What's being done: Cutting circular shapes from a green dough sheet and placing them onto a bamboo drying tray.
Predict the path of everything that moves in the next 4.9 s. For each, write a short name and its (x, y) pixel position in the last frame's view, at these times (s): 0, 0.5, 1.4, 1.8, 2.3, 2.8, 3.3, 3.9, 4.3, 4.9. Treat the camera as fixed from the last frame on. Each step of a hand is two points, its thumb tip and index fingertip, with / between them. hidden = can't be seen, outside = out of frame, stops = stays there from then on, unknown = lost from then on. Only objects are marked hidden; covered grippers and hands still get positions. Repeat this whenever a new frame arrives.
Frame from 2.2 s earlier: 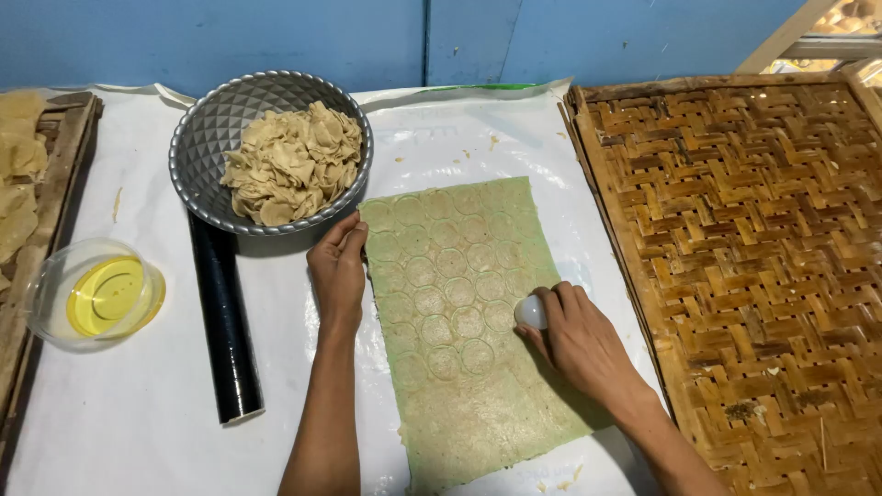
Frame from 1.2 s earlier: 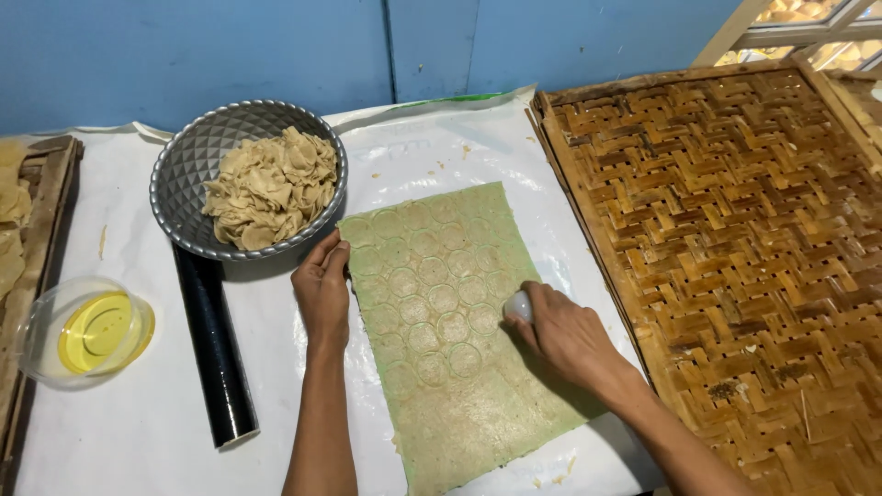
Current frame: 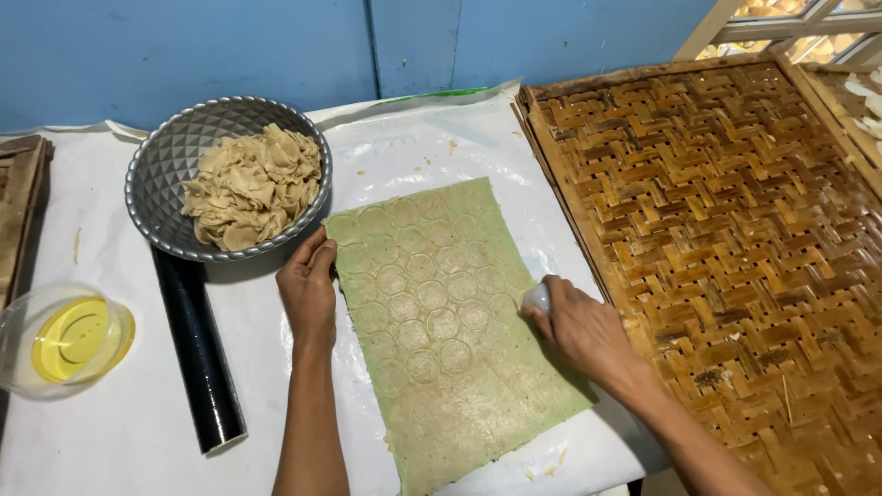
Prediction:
small white round cutter: (536, 299) (524, 441) (484, 319) (481, 323) (536, 307) (518, 318) (514, 319) (551, 316) (548, 317) (534, 436)
green board with dough sheet: (448, 325) (451, 314) (455, 303) (456, 303) (456, 303) (456, 303) (456, 303) (456, 303) (456, 303) (463, 301)
left hand: (330, 245)/(322, 226) (339, 244)/(343, 230) (357, 251)/(352, 226) (355, 254)/(351, 229) (359, 247)/(354, 224) (356, 253)/(351, 230) (357, 253)/(349, 230) (362, 249)/(351, 227) (362, 249)/(352, 228) (358, 252)/(358, 233)
right hand: (530, 309)/(547, 290) (514, 453)/(538, 414) (467, 321)/(502, 318) (469, 330)/(495, 318) (525, 317)/(551, 287) (508, 327)/(528, 297) (504, 324)/(532, 308) (546, 329)/(558, 303) (542, 326)/(562, 307) (529, 441)/(539, 419)

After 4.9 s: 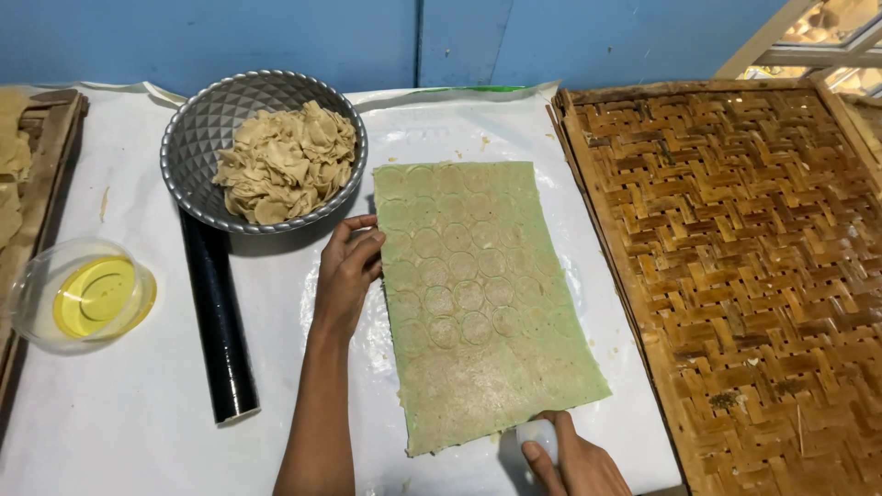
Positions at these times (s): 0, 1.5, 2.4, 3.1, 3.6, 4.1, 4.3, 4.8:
small white round cutter: (536, 440) (425, 338) (436, 370) (486, 361) (460, 333) (463, 333) (467, 332) (473, 368)
green board with dough sheet: (478, 299) (486, 262) stops
left hand: (378, 241)/(378, 221) (392, 241)/(395, 225) stops
right hand: (531, 445)/(542, 423) (412, 348)/(440, 329) (428, 386)/(451, 351) (477, 379)/(491, 339) (448, 338)/(475, 318) (456, 347)/(472, 315) (465, 343)/(472, 313) (464, 381)/(482, 350)

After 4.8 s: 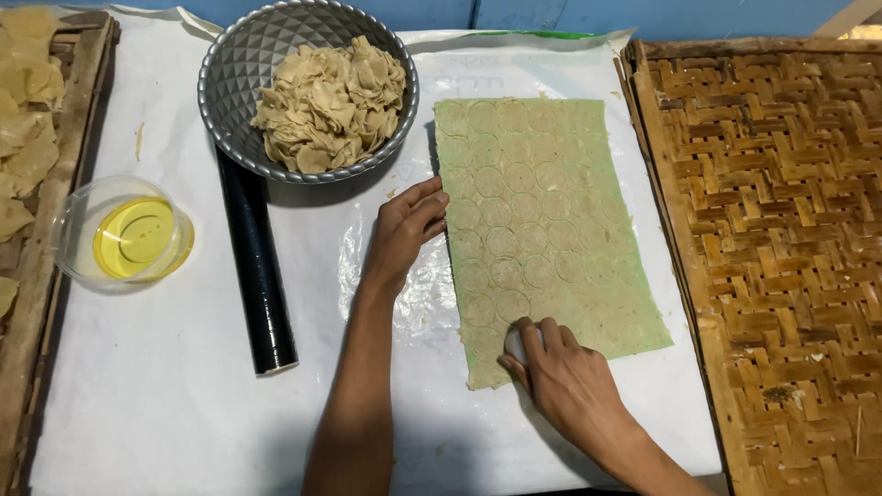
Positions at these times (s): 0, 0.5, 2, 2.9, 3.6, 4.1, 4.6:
small white round cutter: (515, 343) (513, 340) (569, 308) (549, 337) (608, 328) (581, 305) (570, 300)
right hand: (505, 355)/(526, 326) (499, 357)/(522, 319) (568, 317)/(578, 289) (537, 348)/(558, 323) (603, 331)/(624, 311) (577, 313)/(584, 285) (566, 310)/(577, 291)

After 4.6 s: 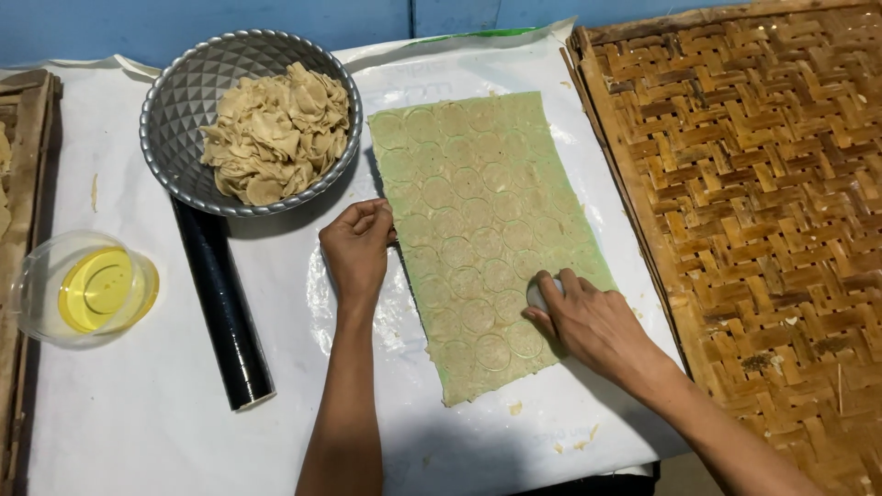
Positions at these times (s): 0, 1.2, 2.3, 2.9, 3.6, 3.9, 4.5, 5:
small white round cutter: (539, 293) (550, 333) (568, 291) (595, 326) (585, 326) (612, 285) (603, 295) (639, 266)
right hand: (535, 304)/(545, 283) (540, 344)/(561, 316) (564, 300)/(579, 277) (586, 339)/(607, 308) (578, 331)/(600, 313) (609, 295)/(619, 268) (598, 307)/(611, 284) (629, 270)/(643, 245)

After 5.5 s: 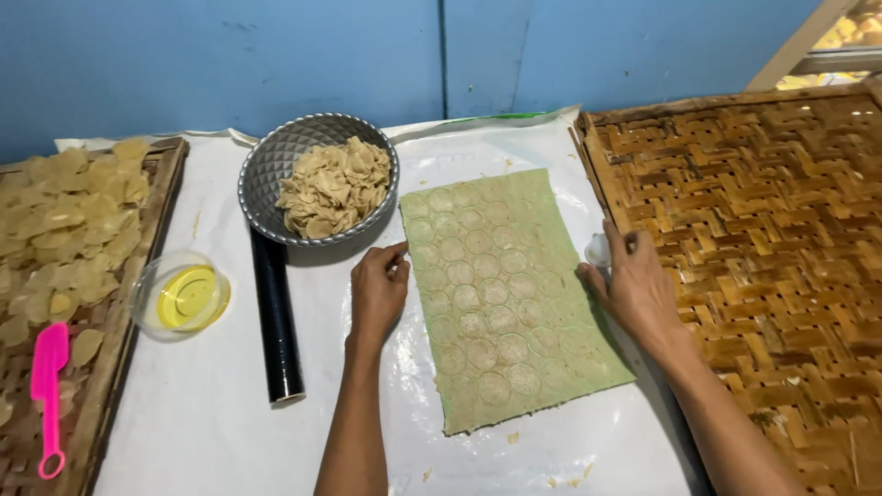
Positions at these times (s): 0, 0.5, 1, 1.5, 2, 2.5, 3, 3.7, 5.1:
left hand: (402, 267)/(406, 247) (407, 262)/(409, 260) (411, 273)/(409, 267) (418, 294)/(416, 290) (424, 334)/(430, 330) (432, 358)/(435, 351) (432, 390)/(426, 379) (430, 439)/(428, 421) (346, 261)/(345, 249)
right hand: (585, 266)/(605, 224) (593, 365)/(610, 338) (609, 406)/(616, 390) (607, 415)/(613, 401) (616, 405)/(621, 393) (616, 410)/(617, 395) (623, 411)/(622, 401) (624, 415)/(621, 404) (593, 388)/(599, 372)

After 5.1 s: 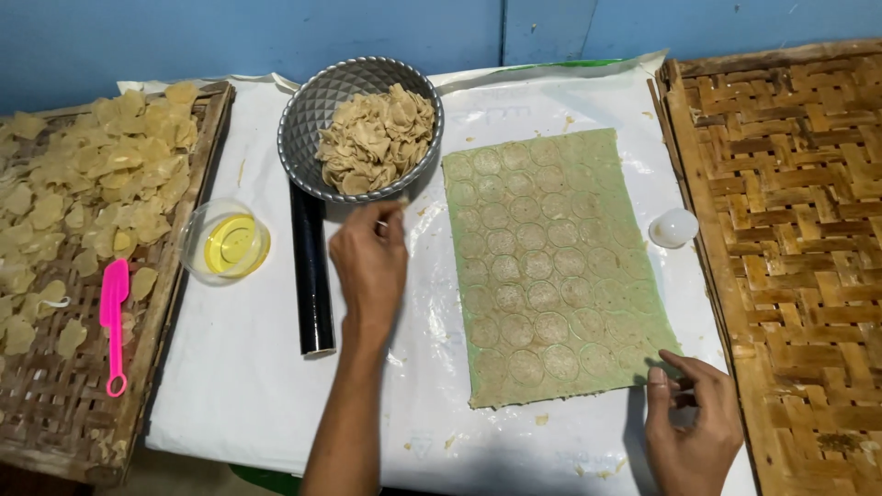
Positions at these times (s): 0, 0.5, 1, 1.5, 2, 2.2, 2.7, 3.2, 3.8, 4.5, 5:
green board with dough sheet: (551, 263) (551, 263) (551, 263) (551, 263) (551, 263) (551, 263) (551, 256) (551, 271) (559, 277) (546, 277) (550, 234)
thin round dough piece: hidden hidden hidden hidden hidden hidden hidden hidden (478, 263) (505, 227) (688, 139)
left hand: (396, 221)/(396, 208) (367, 185)/(369, 175) (358, 184)/(350, 188) (350, 163)/(346, 176) (409, 204)/(405, 207) (430, 212)/(433, 199) (446, 203)/(453, 190) (441, 233)/(453, 212) (450, 244)/(457, 219) (459, 250)/(462, 220) (457, 207)/(471, 194)
right hand: (654, 379)/(662, 363) (544, 354)/(549, 332) (526, 310)/(528, 287) (459, 217)/(452, 202) (476, 211)/(470, 204) (483, 215)/(473, 201) (491, 225)/(479, 213) (487, 266)/(473, 251) (484, 263)/(485, 255) (514, 234)/(510, 223) (700, 132)/(692, 133)

